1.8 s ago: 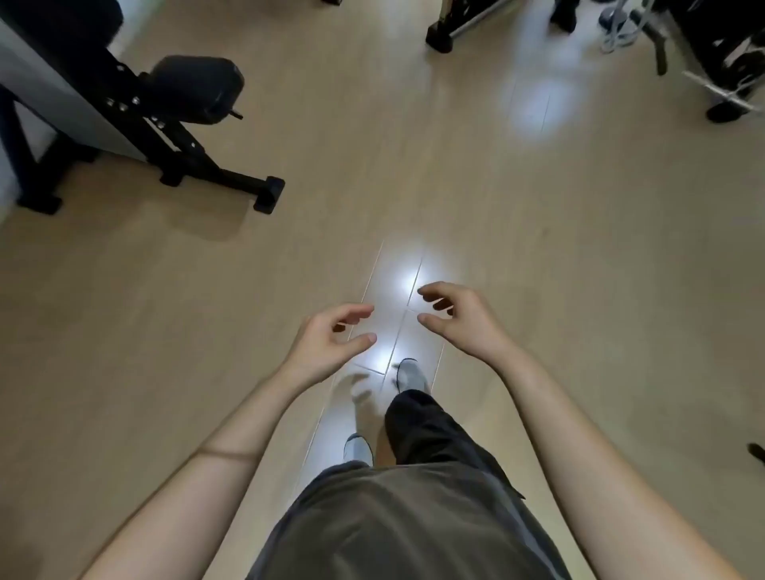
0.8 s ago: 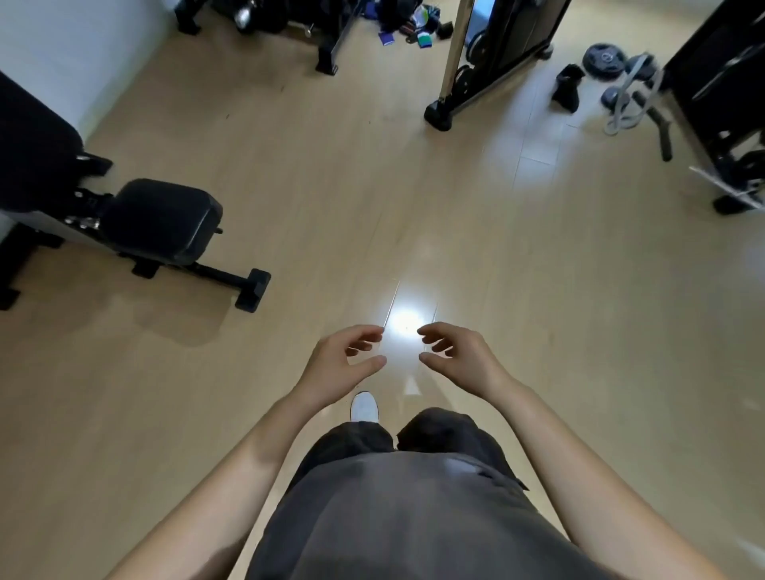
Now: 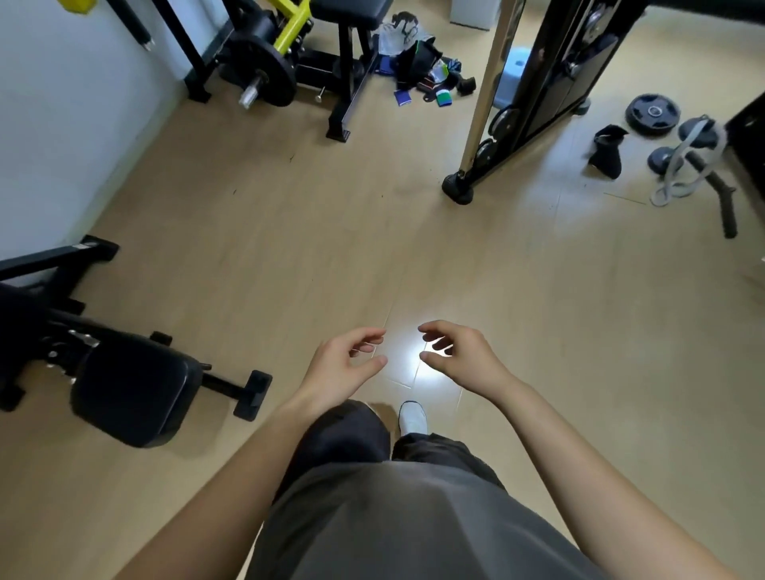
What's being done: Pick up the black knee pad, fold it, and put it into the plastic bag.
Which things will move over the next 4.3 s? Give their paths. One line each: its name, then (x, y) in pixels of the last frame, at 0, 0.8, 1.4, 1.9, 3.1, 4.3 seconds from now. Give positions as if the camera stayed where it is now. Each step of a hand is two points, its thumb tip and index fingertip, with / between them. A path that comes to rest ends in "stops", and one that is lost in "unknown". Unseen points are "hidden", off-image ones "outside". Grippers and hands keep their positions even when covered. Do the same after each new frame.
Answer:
left hand: (383, 359)/(385, 332) (335, 106)/(340, 93) outside outside outside (421, 41)/(414, 44)
right hand: (422, 356)/(419, 332) (371, 116)/(370, 108) outside outside outside (422, 37)/(415, 39)

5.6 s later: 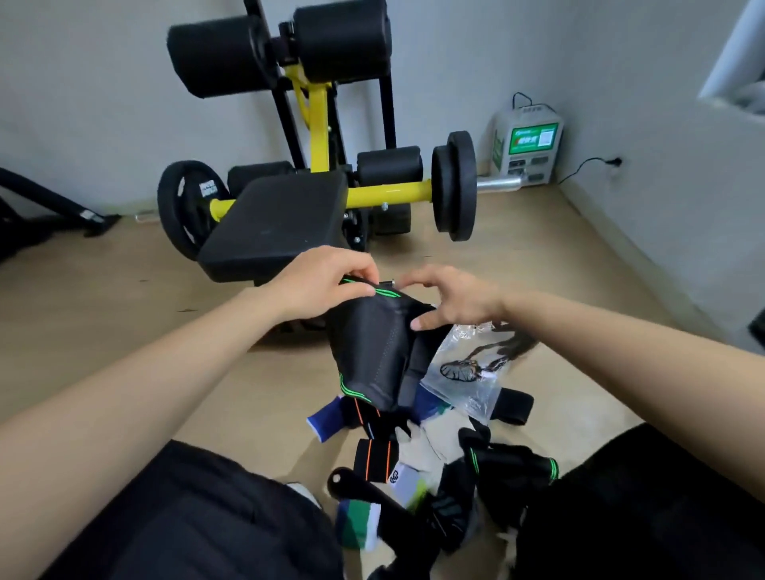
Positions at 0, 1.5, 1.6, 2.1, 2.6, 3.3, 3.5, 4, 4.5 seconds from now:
black knee pad with green trim: (380, 341) (444, 282) (441, 279) (436, 279) (438, 291) (410, 298) (411, 295) (428, 275) (436, 275)
left hand: (373, 290)/(373, 287) (418, 256)/(417, 265) (429, 257)/(429, 258) (445, 257)/(446, 239) (423, 271)/(427, 231) (410, 256)/(403, 252) (407, 258)/(401, 239) (409, 267)/(406, 246) (415, 296)/(440, 247)
right hand: (412, 326)/(398, 290) (460, 255)/(464, 249) (448, 253)/(448, 247) (442, 231)/(439, 241) (460, 274)/(445, 259) (436, 281)/(410, 261) (442, 277)/(420, 257) (457, 260)/(444, 238) (447, 240)/(442, 234)

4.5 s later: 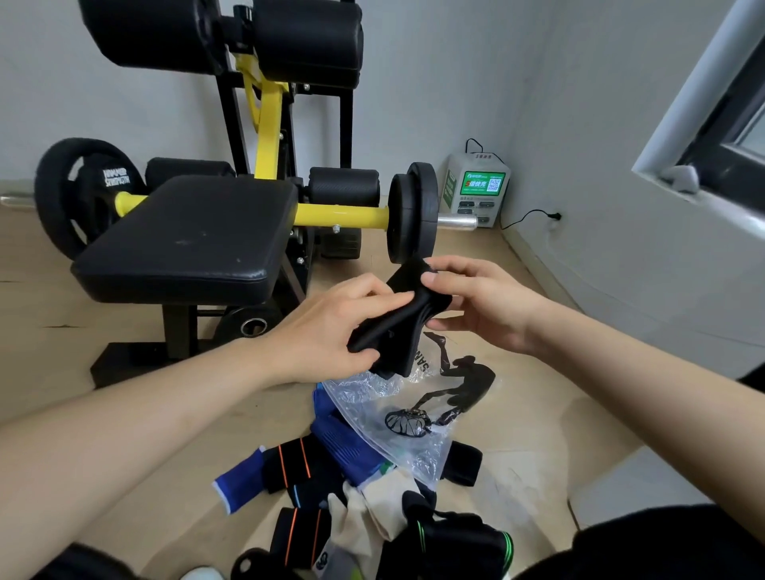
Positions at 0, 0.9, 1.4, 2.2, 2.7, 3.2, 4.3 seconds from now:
black knee pad with green trim: (397, 318) (337, 343) (304, 385) (307, 391) (331, 378) (342, 388) (429, 377)
clear printed plastic bag: (411, 401) (411, 401) (405, 386) (414, 391) (400, 401) (403, 350) (406, 376)
left hand: (376, 349)/(412, 290) (342, 365)/(362, 325) (308, 401)/(318, 363) (311, 408)/(323, 370) (334, 391)/(342, 355) (334, 414)/(351, 376) (425, 401)/(421, 351)
right hand: (421, 283)/(412, 273) (407, 347)/(403, 329) (370, 426)/(370, 419) (381, 428)/(371, 417) (391, 370)/(383, 356) (449, 315)/(428, 288) (450, 359)/(433, 313)

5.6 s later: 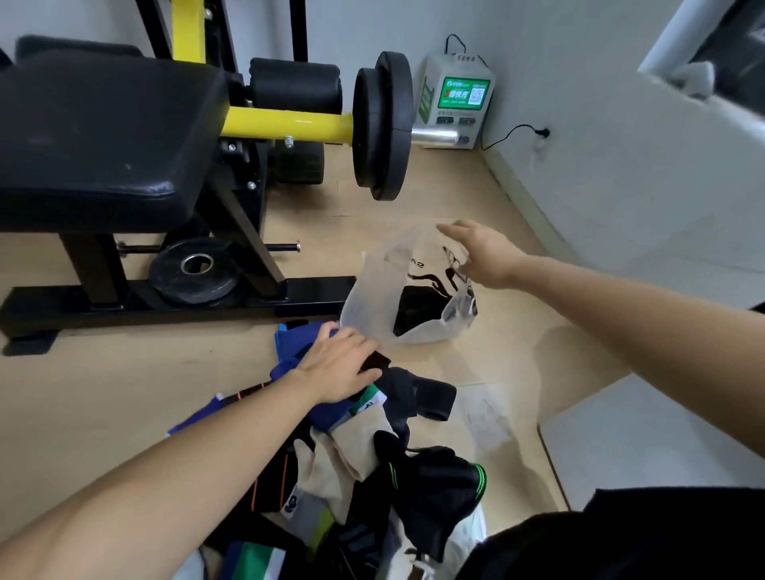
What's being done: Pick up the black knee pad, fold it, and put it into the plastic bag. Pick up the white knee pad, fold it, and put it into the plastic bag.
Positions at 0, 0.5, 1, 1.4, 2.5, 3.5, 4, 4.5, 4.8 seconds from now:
white knee pad: (325, 474) (325, 474) (349, 459) (346, 439) (272, 522) (278, 467) (282, 480) (300, 489) (322, 516)
clear printed plastic bag: (409, 291) (384, 336) stops
left hand: (380, 366)/(380, 347) (337, 416)/(336, 398) (347, 453)/(344, 446) (370, 413)/(364, 404) (259, 462)/(265, 479) (241, 437)/(251, 441) (256, 435)/(235, 382) (296, 447)/(285, 443) (319, 471)/(312, 469)
right hand: (466, 266)/(441, 223) (418, 373)/(406, 362) (384, 472)/(373, 430) (382, 411)/(385, 410) (286, 536)/(298, 492) (271, 436)/(274, 433) (309, 445)/(292, 428) (338, 450)/(332, 421) (356, 488)/(360, 463)

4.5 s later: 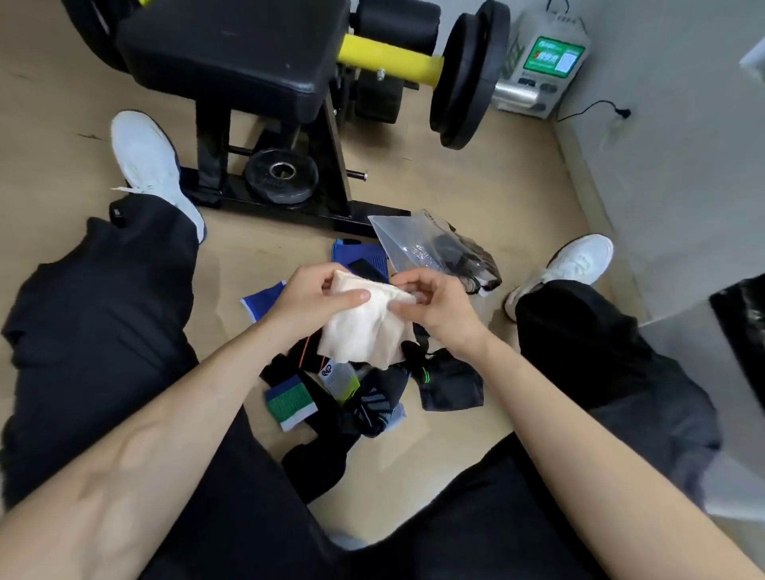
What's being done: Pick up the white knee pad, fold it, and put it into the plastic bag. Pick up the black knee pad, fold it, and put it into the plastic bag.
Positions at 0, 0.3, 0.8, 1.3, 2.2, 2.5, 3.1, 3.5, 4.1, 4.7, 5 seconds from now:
white knee pad: (365, 322) (373, 348) (377, 356) (393, 364) (384, 360) (392, 320) (407, 289) (396, 281) (451, 264) (441, 270) (441, 270)
clear printed plastic bag: (433, 250) (433, 250) (433, 250) (433, 250) (433, 250) (433, 256) (433, 255) (441, 255) (446, 259) (429, 273) (439, 279)
left hand: (366, 296)/(360, 290) (375, 320)/(369, 319) (362, 339)/(354, 341) (364, 369)/(388, 354) (382, 371)/(393, 343) (394, 327)/(399, 301) (411, 295)/(413, 273) (401, 285)/(401, 266) (451, 274)/(449, 251) (420, 394)/(429, 361) (435, 374)/(432, 364)
right hand: (393, 306)/(393, 286) (398, 338)/(403, 324) (411, 356)/(407, 338) (413, 347)/(406, 340) (418, 339)/(419, 327) (452, 311)/(441, 292) (468, 291)/(455, 276) (485, 266)/(483, 234) (488, 278)/(491, 235) (464, 306)/(459, 283) (471, 330)/(467, 314)

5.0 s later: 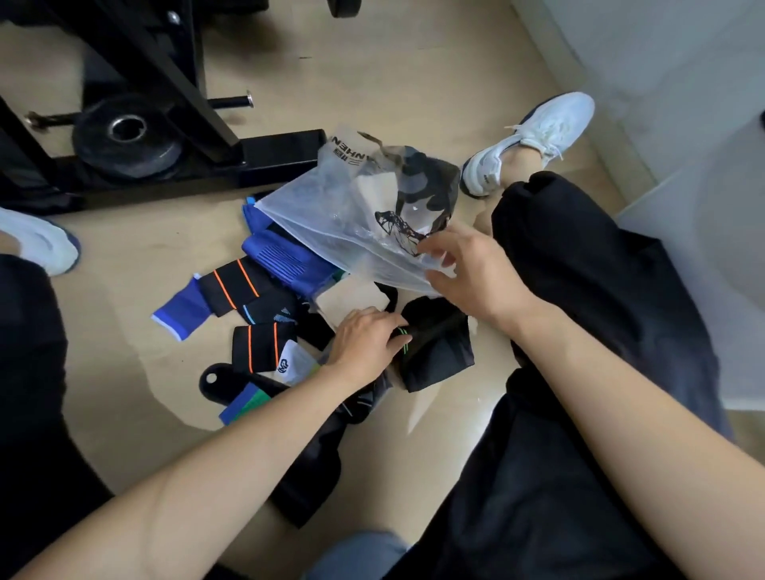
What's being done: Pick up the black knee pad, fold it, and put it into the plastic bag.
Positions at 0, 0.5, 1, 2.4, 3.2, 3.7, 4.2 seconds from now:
black knee pad with green trim: (433, 342) (323, 384) (287, 359) (301, 360) (311, 364) (319, 372) (289, 378)
left hand: (408, 333)/(401, 320) (339, 326)/(329, 344) (263, 321)/(229, 352) (293, 329)/(291, 333) (280, 327)/(269, 297) (290, 338)/(287, 330) (271, 317)/(259, 311)
right hand: (432, 271)/(420, 250) (345, 395)/(345, 321) (365, 332)/(362, 331) (310, 356)/(311, 331) (342, 352)/(334, 334) (356, 323)/(348, 294) (339, 343)/(308, 316)

